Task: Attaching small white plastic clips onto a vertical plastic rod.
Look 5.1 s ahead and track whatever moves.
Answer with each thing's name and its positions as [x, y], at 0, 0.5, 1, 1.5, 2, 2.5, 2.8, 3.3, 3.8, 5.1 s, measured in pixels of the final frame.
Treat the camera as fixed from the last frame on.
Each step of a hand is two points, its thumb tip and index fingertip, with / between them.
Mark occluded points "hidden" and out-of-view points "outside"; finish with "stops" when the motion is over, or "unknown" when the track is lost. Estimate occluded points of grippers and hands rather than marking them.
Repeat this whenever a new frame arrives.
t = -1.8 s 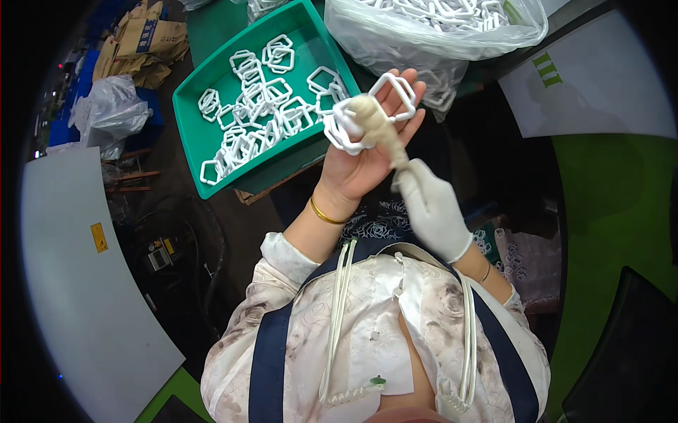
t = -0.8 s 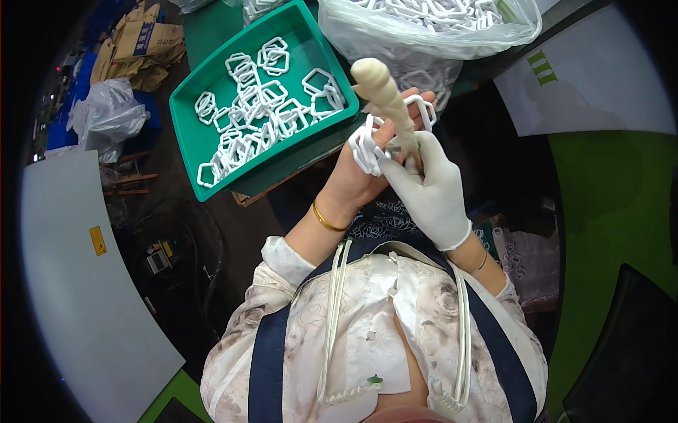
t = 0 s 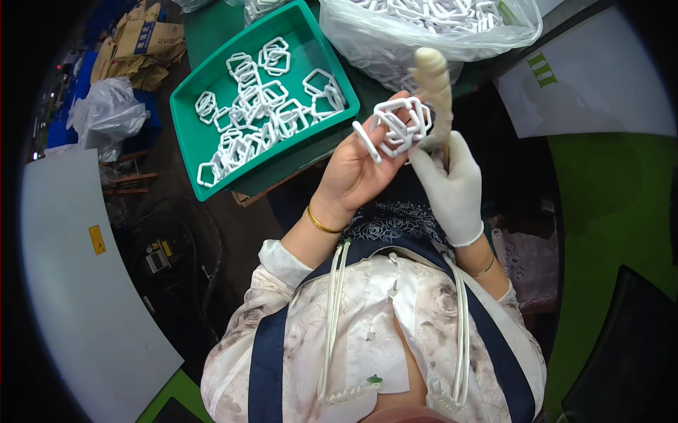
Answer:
cream cloth-wrapped rod: [438, 100] [355, 154] [435, 97] [510, 100] [510, 106] [499, 104] [489, 101] [475, 101] [465, 100] [459, 102]
bunch of white plastic clips: [396, 127] [386, 117] [375, 120] outside hidden hidden hidden hidden hidden hidden
left hand: [380, 120]/[403, 95] [378, 114]/[393, 85] [371, 117]/[387, 86] outside outside outside [422, 3]/outside [296, 50]/[293, 37] [317, 88]/[324, 69] [323, 89]/[325, 79]
right hand: [418, 151]/[421, 151] [391, 186]/[393, 187] [446, 136]/[439, 143] [496, 136]/[479, 144] [497, 141]/[480, 148] [486, 141]/[474, 149] [481, 140]/[467, 147] [470, 139]/[457, 148] [461, 139]/[449, 147] [455, 139]/[445, 147]

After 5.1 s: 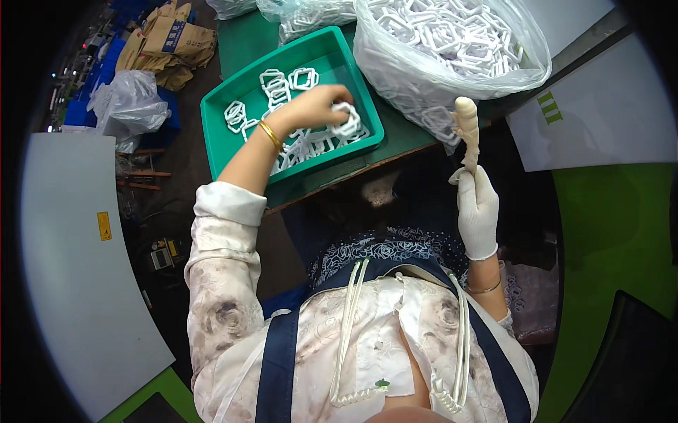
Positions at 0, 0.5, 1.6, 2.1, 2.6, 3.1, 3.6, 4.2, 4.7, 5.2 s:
cream cloth-wrapped rod: [469, 135] [467, 137] [423, 133] [415, 172] [456, 125] [485, 124] [460, 125] [440, 135] [360, 190] [445, 128]
bunch of white plastic clips: [344, 119] [336, 105] [412, 173] [391, 147] [409, 160] [413, 158] [414, 161] [407, 155] [402, 148] [399, 145]
left hand: [344, 114]/[347, 105] [329, 104]/[331, 97] [406, 168]/[409, 136] [400, 144]/[411, 131] [410, 150]/[428, 138] [414, 152]/[428, 137] [417, 153]/[434, 131] [409, 156]/[420, 129] [395, 150]/[409, 121] [392, 145]/[402, 115]
right hand: [464, 170]/[454, 177] [463, 173]/[453, 181] [410, 186]/[416, 170] [433, 202]/[427, 203] [435, 168]/[441, 160] [448, 161]/[454, 156] [429, 171]/[435, 166] [447, 175]/[438, 179] [400, 221]/[400, 222] [456, 170]/[449, 178]

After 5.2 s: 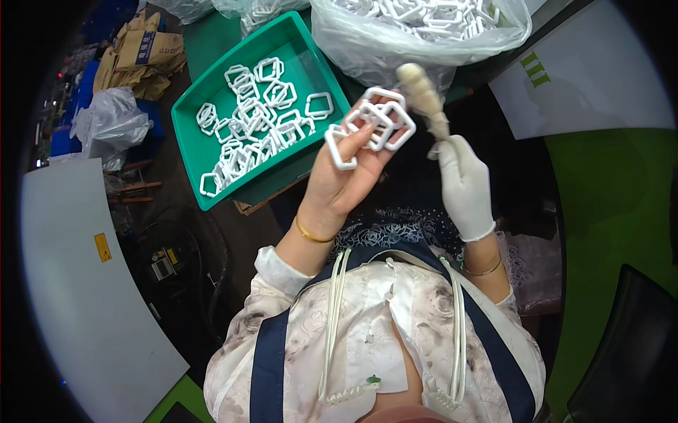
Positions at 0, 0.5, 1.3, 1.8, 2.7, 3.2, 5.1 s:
cream cloth-wrapped rod: [427, 102] [490, 105] [460, 109] [447, 110] [393, 103] [414, 83] [421, 87]
bunch of white plastic clips: [269, 70] [278, 72] [285, 73] [292, 91] [351, 100] [386, 126] [374, 131]
left hand: [369, 125]/[379, 92] outside [277, 72]/[270, 64] [283, 93]/[289, 79] [349, 107]/[360, 85] [392, 126]/[390, 106] [383, 123]/[399, 91]
right hand: [443, 145]/[436, 154] [487, 145]/[470, 151] [463, 148]/[450, 158] [452, 149]/[440, 158] [408, 147]/[399, 154] [389, 148]/[401, 132] [395, 142]/[400, 135]

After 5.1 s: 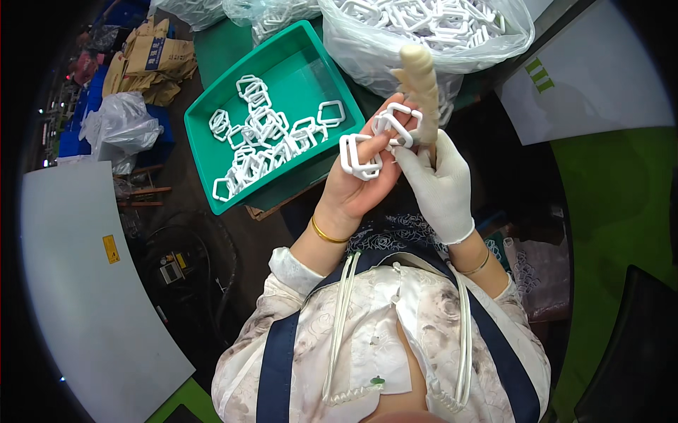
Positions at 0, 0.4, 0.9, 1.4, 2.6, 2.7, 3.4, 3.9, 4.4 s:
cream cloth-wrapped rod: [424, 95] [428, 110] [403, 115] [440, 102] [377, 132] [404, 113] [498, 107] [484, 106] [463, 48]
bunch of white plastic clips: [379, 140] [393, 141] [382, 134] [396, 137] [354, 141] [360, 137] outside hidden hidden
left hand: [387, 132]/[402, 100] [394, 131]/[401, 99] [392, 127]/[390, 95] [396, 142]/[398, 97] [362, 132]/[367, 92] [362, 132]/[368, 93] outside outside outside
right hand: [399, 150]/[404, 143] [404, 148]/[412, 147] [386, 168]/[389, 155] [416, 148]/[420, 143] [414, 164]/[412, 168] [426, 154]/[422, 159] [491, 147]/[473, 153] [482, 146]/[466, 153] [472, 95]/[458, 98]

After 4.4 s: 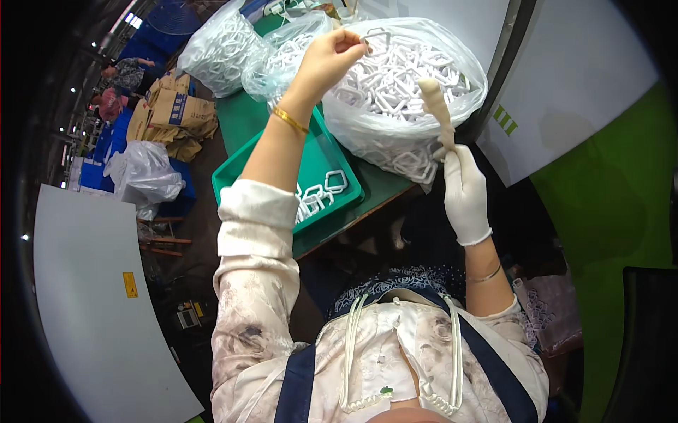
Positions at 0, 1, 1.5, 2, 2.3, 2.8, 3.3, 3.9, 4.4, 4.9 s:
cream cloth-wrapped rod: [440, 113] [473, 98] [449, 166] [425, 175] [420, 172] [432, 174] [390, 170] [420, 171] [417, 173] [413, 176]
bunch of white plastic clips: hidden hidden [271, 158] [296, 165] [295, 165] [291, 155] [376, 198] [395, 203] [298, 166] [280, 138]
left hand: [367, 50]/[366, 47] [352, 42]/[346, 29] [281, 176]/[270, 158] [290, 171]/[283, 165] [287, 170]/[284, 156] [289, 154]/[292, 143] [381, 183]/[381, 167] [399, 207]/[395, 182] [297, 163]/[295, 152] [281, 141]/[278, 131]
right hand: [450, 153]/[442, 157] [473, 143]/[459, 149] [454, 199]/[445, 203] [433, 206]/[425, 210] [429, 204]/[422, 208] [438, 207]/[430, 213] [407, 203]/[401, 207] [411, 209]/[409, 200] [417, 208]/[410, 205] [415, 208]/[410, 207]

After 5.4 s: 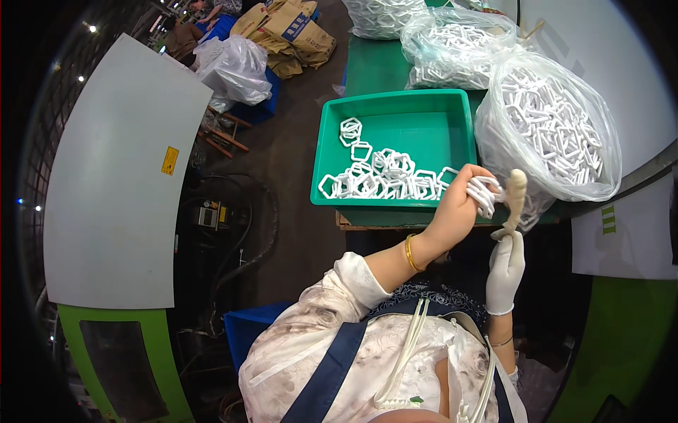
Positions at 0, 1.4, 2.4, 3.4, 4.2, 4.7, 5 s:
cream cloth-wrapped rod: [516, 202] [476, 232] [495, 223] [474, 222] [511, 222] [520, 218] [484, 224]
bunch of white plastic clips: [484, 196] [483, 216] [478, 238] [485, 236] [480, 232] stops
left hand: [485, 192]/[494, 182] [483, 205]/[497, 205] [485, 232]/[500, 226] [482, 232]/[495, 227] [482, 242]/[501, 220] [486, 233]/[501, 212] [483, 236]/[498, 217]
right hand: [503, 236]/[497, 234] [495, 264]/[490, 261] [477, 261]/[487, 250] [467, 259]/[477, 251] [505, 258]/[501, 260] [514, 255]/[507, 257] [501, 258]/[498, 259]

